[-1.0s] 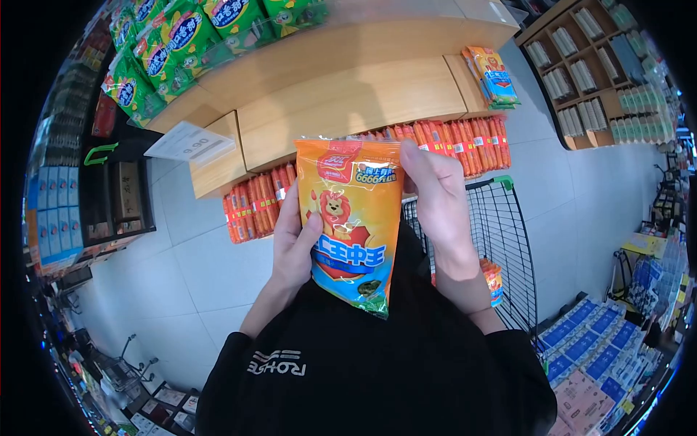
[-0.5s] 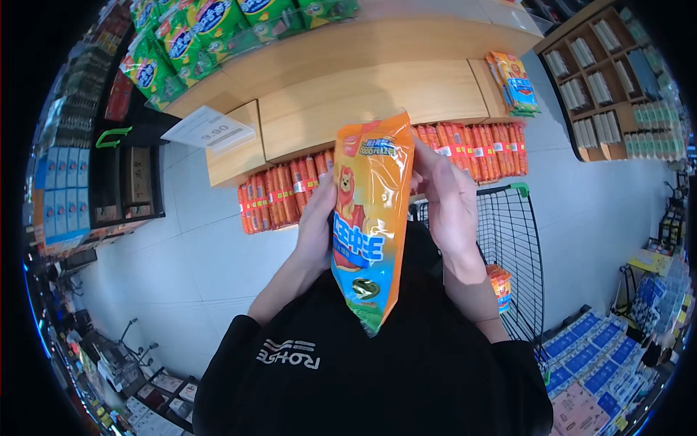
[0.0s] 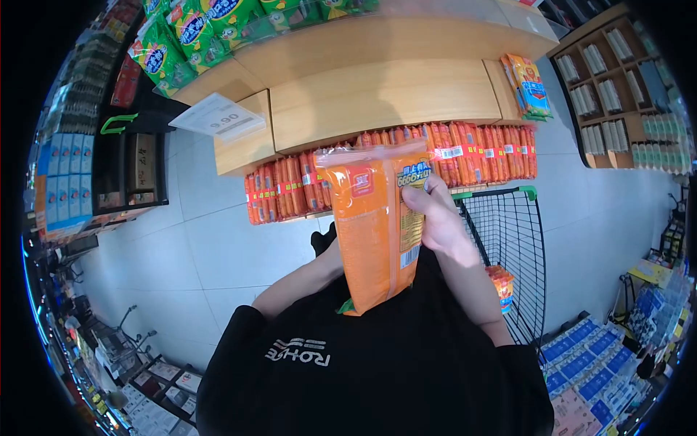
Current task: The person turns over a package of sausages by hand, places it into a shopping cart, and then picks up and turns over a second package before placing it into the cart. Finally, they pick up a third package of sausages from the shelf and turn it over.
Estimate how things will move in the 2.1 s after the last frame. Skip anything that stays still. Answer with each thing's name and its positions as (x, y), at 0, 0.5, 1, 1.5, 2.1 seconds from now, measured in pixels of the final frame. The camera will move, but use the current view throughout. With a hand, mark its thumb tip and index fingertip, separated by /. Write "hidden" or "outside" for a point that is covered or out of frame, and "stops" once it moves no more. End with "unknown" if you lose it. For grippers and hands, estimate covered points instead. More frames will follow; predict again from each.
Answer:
orange sausage package: (374, 221) (368, 208) (350, 217) (316, 223) (287, 229)
left hand: (378, 207)/(404, 215) (341, 236)/(357, 205) (321, 245)/(342, 211) (296, 247)/(319, 216) (268, 250)/(293, 220)
right hand: (404, 187)/(387, 184) (412, 172)/(392, 157) (401, 172)/(370, 165) (334, 251)/(327, 201) (299, 256)/(301, 206)

